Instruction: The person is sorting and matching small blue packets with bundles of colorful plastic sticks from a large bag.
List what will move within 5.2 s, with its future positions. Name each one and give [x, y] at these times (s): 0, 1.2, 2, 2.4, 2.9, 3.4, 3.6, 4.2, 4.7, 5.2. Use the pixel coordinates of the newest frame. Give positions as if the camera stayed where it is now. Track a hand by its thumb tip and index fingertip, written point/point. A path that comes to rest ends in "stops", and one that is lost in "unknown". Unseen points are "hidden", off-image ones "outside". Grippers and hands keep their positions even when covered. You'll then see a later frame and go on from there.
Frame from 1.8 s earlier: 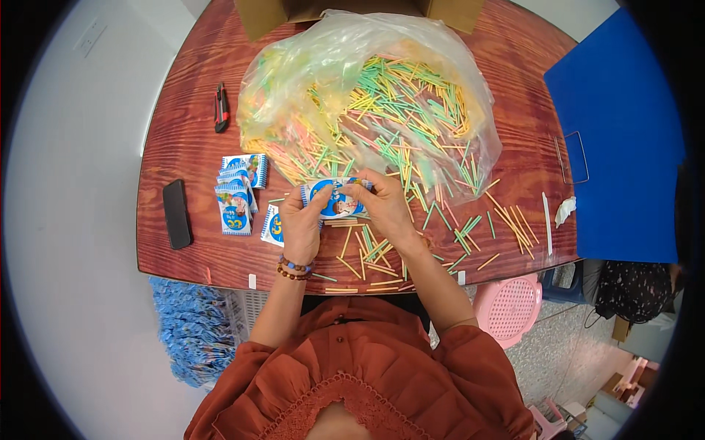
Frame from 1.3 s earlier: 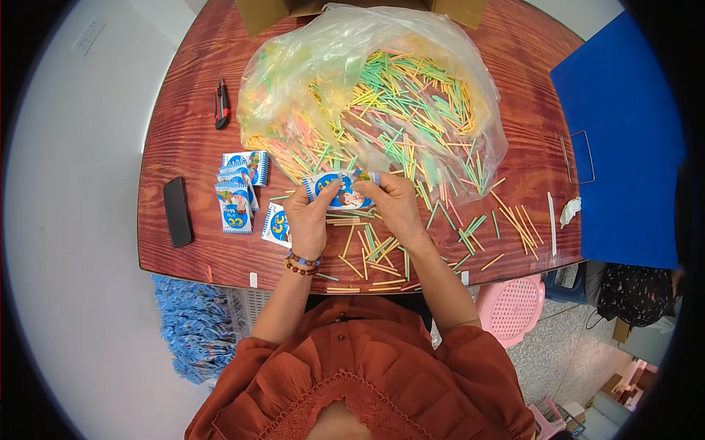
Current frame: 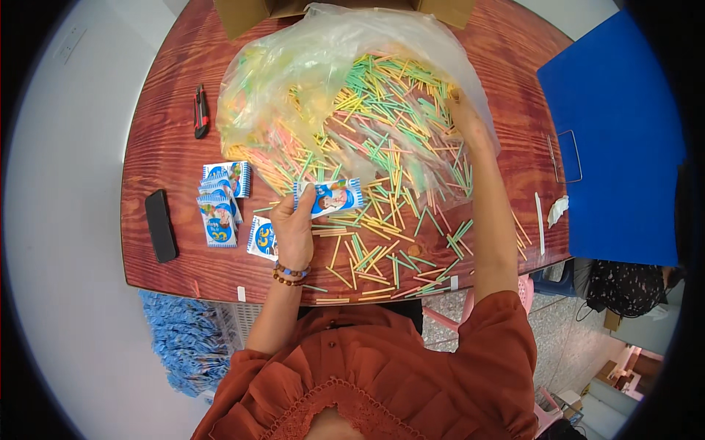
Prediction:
small blue and white packet: [328, 197] [321, 198] [314, 199] [316, 198] [316, 198] [317, 188] [313, 190] [314, 198] stops
bundle of green and yellow sticks: hidden hidden hidden [431, 96] [428, 94] [410, 117] [380, 154] [357, 186] [356, 204] [364, 190]
left hand: [306, 190]/[317, 194] [302, 194]/[310, 190] [300, 194]/[307, 191] [298, 193]/[308, 190] [299, 194]/[306, 190] [296, 186]/[307, 186] [293, 189]/[305, 190] [288, 192]/[308, 197] [295, 191]/[313, 193] [289, 196]/[309, 188]
right hand: [444, 95]/[447, 94] [437, 102]/[434, 103] [438, 101]/[434, 102] [424, 101]/[424, 94] [428, 88]/[421, 85] [422, 102]/[417, 96] [400, 141]/[396, 131] [376, 171]/[373, 162] [356, 206]/[358, 199] [386, 181]/[383, 168]

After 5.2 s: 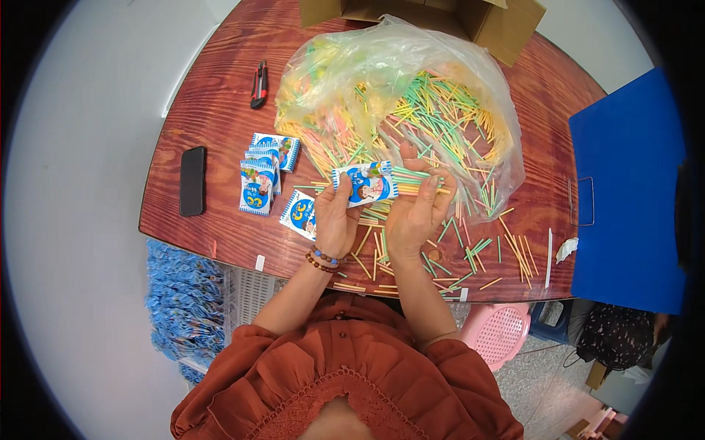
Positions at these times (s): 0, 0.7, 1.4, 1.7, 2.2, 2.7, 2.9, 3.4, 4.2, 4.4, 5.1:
bundle of green and yellow sticks: [414, 183] [406, 187] [409, 192] [414, 190] [426, 187] [431, 183] [423, 180] hidden hidden hidden hidden
left hand: [339, 176]/[358, 174] [341, 171]/[352, 174] [347, 168]/[362, 173] [350, 172]/[364, 179] [353, 172]/[369, 176] [355, 165]/[363, 166] [361, 159]/[365, 160] [373, 165]/[371, 164] [364, 166]/[365, 168] [357, 163]/[361, 168] [347, 163]/[360, 175]
right hand: [435, 179]/[434, 167] [422, 182]/[421, 173] [418, 192]/[419, 182] [430, 188]/[429, 179] [447, 183]/[444, 173] [443, 166]/[435, 161] [420, 170]/[409, 171] [394, 182]/[388, 180] [392, 178]/[388, 182] [391, 177]/[388, 184] [426, 170]/[418, 168]

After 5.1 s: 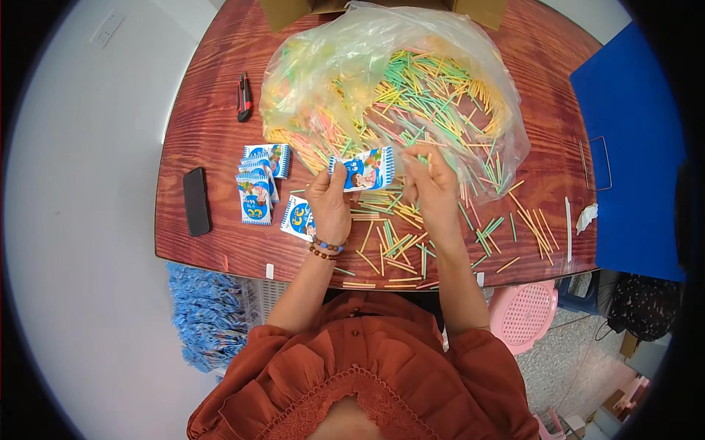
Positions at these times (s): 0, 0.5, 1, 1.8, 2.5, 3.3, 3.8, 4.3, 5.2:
small blue and white packet: [361, 170] [372, 178] [383, 183] [377, 181] [381, 175] [346, 147] [253, 201] [257, 197] [264, 212]
small blue and white packet: [301, 218] [301, 218] [301, 218] [301, 218] [301, 218] [301, 218] [301, 218] [301, 218] [323, 225]
bundle of green and yellow sticks: hidden hidden [436, 175] [425, 174] [406, 168] hidden hidden hidden hidden
left hand: [336, 161]/[351, 171] [343, 166]/[359, 182] [352, 173]/[369, 184] [351, 173]/[369, 181] [354, 171]/[373, 174] [327, 152]/[342, 136] [251, 206]/[249, 195] [269, 217]/[247, 208] [313, 229]/[299, 231]
right hand: [415, 156]/[408, 155] [388, 196]/[383, 187] [480, 152]/[455, 155] [471, 158]/[444, 155] [428, 153]/[405, 154] [441, 86]/[410, 78] [261, 190]/[273, 190] [368, 123]/[376, 118] [345, 216]/[355, 198]

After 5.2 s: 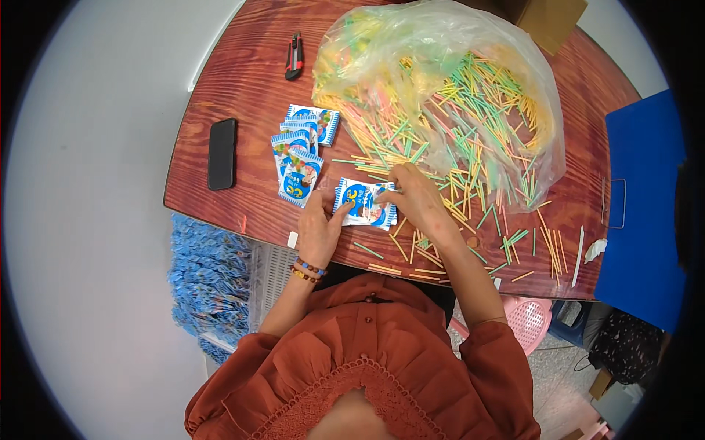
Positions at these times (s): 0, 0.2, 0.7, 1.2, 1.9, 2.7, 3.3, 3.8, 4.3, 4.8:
small blue and white packet: [365, 202] [367, 202] [366, 200] [372, 197] [417, 172] [462, 50] hidden hidden hidden hidden
large clear plastic bag of sticks: [441, 97] [441, 97] [441, 97] [441, 97] [441, 97] [449, 93] [444, 92] [456, 94] [450, 109] [462, 105]
left hand: [347, 205]/[332, 204] [337, 201]/[325, 197] [307, 184]/[276, 173] [325, 191]/[305, 167] [410, 158]/[410, 157] [460, 37]/[452, 26] [455, 26]/[453, 21] [432, 15]/[433, 15] unknown
right hand: [383, 198]/[396, 182] [386, 195]/[394, 181] [385, 191]/[389, 181] [394, 182]/[390, 180] [437, 153]/[434, 157] [526, 63]/[528, 55] [525, 54]/[524, 45] [527, 77]/[522, 64] [523, 104]/[517, 92] [525, 141]/[526, 112]

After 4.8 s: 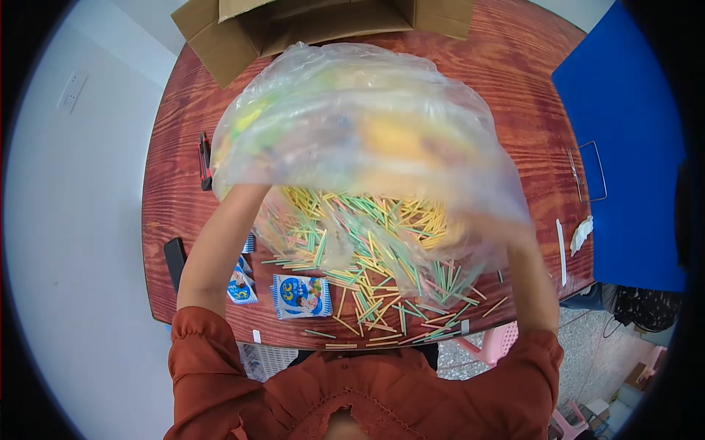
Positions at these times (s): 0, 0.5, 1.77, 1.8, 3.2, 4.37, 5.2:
small blue and white packet: hidden [337, 108] [328, 281] [329, 280] [312, 270] [314, 256] [304, 243]
bundle of yellow sticks: hidden hidden hidden hidden [394, 160] [346, 239] [317, 226]
right hand: [442, 180]/[435, 141] [432, 97]/[436, 95] [344, 273]/[347, 271] [344, 274]/[348, 271] [384, 156]/[372, 159] [326, 241]/[306, 222] [309, 248]/[316, 201]

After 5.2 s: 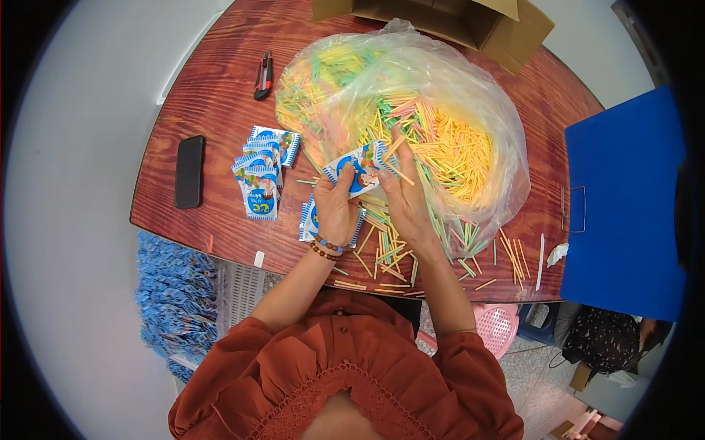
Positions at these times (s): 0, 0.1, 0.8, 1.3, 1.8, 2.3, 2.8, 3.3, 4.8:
small blue and white packet: [358, 169] [357, 169] [327, 157] [327, 160] [330, 164] [290, 155] [258, 167] [257, 194] [261, 198]
small blue and white packet: [331, 223] [331, 223] [331, 223] [331, 223] [331, 223] [331, 223] [331, 223] [331, 223] [363, 206]
bundle of yellow sticks: [391, 152] [384, 150] [357, 152] hidden hidden hidden hidden hidden hidden
small pinch of colorful sticks: hidden hidden hidden [404, 134] [367, 138] hidden hidden hidden hidden
left hand: [348, 163]/[353, 159] [346, 163]/[352, 158] [313, 154]/[324, 145] [312, 157]/[322, 149] [317, 159]/[327, 151] [276, 158]/[287, 144] [234, 184]/[238, 167] [262, 209]/[244, 196] [358, 194]/[360, 192]
right hand: [383, 166]/[392, 134] [382, 165]/[386, 134] [398, 171]/[396, 139] [407, 141]/[412, 142] [372, 136]/[372, 127] [314, 154]/[309, 120] [290, 165]/[288, 165] [309, 188]/[317, 172] [377, 201]/[374, 197]

